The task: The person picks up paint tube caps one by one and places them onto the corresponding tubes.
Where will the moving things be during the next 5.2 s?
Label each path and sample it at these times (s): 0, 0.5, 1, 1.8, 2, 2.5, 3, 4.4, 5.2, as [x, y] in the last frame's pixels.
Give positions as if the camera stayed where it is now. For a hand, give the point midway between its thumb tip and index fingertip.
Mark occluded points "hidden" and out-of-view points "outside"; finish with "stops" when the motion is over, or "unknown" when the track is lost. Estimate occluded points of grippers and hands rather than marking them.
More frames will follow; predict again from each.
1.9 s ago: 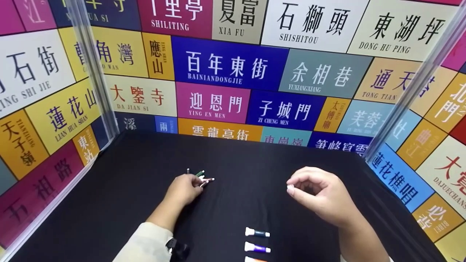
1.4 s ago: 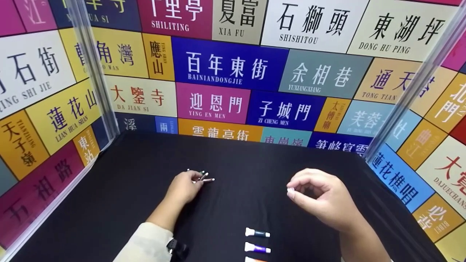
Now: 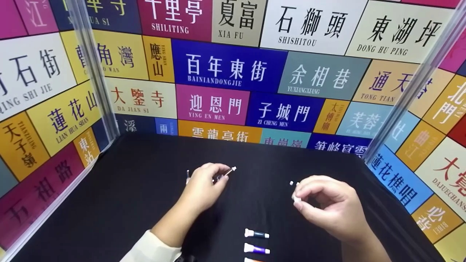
dark brown paint tube: [226, 173] [240, 177] [249, 182] [254, 188] [255, 188] [257, 191] stops
small white cap: [296, 199] [296, 196] [288, 190] [280, 186] [279, 187] [276, 189] [275, 191] stops
left hand: [233, 170] [248, 175] [257, 179] [262, 184] [262, 186] [263, 187] stops
right hand: [303, 198] [301, 195] [294, 190] [285, 186] [283, 187] [280, 187] [279, 190] stops

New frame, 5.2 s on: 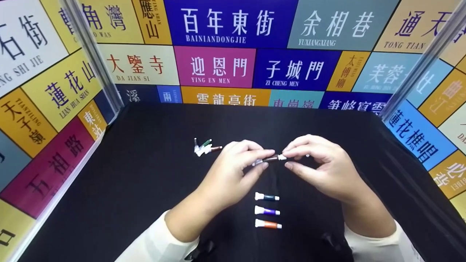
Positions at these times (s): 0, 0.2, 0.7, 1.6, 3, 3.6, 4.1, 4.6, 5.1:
dark brown paint tube: [268, 159] [268, 160] [268, 161] [270, 163] [268, 159] [269, 159] [269, 172] [267, 180] [267, 184]
small white cap: [282, 157] [283, 158] [282, 158] [282, 161] [281, 157] [283, 158] [280, 173] [277, 180] [276, 185]
right hand: [290, 157] [289, 158] [287, 156] [289, 159] [286, 156] [294, 147] [305, 134] [310, 130] [317, 131]

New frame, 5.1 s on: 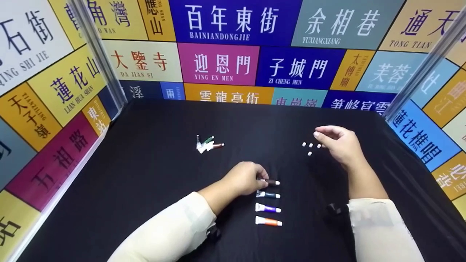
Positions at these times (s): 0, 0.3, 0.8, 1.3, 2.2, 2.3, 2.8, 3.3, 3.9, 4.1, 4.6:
small white cap: [309, 154] [309, 154] [309, 154] [309, 154] [309, 154] [309, 154] [310, 152] [310, 148] [308, 144] [307, 143] [304, 142]
left hand: [271, 179] [270, 180] [270, 181] [272, 179] [263, 160] [257, 155] [233, 139] [222, 139] [222, 145] [222, 146] [225, 143]
right hand: [320, 129] [320, 133] [317, 139] [314, 146] [313, 150] [313, 150] [313, 148] [313, 144] [310, 139] [309, 139] [307, 137]

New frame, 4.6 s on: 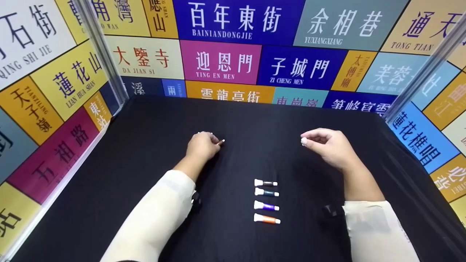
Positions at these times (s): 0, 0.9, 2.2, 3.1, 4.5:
reddish-brown paint tube: [219, 143] [240, 141] [263, 145] [274, 153] [276, 158]
small white cap: [304, 140] [301, 139] [297, 144] [294, 148] [290, 154]
left hand: [225, 141] [246, 139] [269, 142] [281, 149] [284, 154]
right hand: [307, 136] [305, 136] [302, 142] [300, 148] [297, 152]

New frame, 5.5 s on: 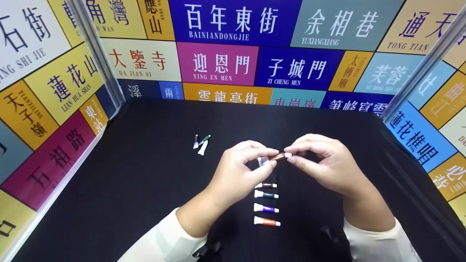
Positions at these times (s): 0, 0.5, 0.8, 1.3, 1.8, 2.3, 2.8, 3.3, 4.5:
reddish-brown paint tube: [275, 158] [275, 158] [274, 159] [275, 154] [272, 156] [268, 170] [267, 176] stops
small white cap: [288, 155] [286, 155] [285, 156] [287, 150] [284, 153] [277, 169] [275, 176] stops
left hand: [281, 154] [282, 155] [282, 155] [277, 151] [273, 153] [269, 167] [267, 172] [267, 174] [263, 166]

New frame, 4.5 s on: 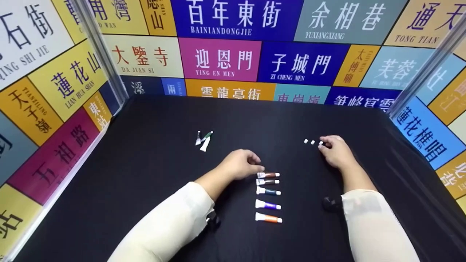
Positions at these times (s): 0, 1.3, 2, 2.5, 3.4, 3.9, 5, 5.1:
white paint tube: [205, 144] [209, 140] [207, 141] [208, 138] [229, 131] [245, 130] [267, 141] [267, 142]
small white cap: [320, 143] [321, 142] [322, 141] [322, 141] [322, 123] [318, 119] [301, 135] [298, 137]
left hand: [265, 162] [216, 136] [212, 140] [211, 137] [234, 129] [250, 127] [273, 137] [274, 138]
right hand: [325, 139] [325, 137] [325, 136] [326, 136] [326, 119] [322, 115] [306, 134] [303, 136]

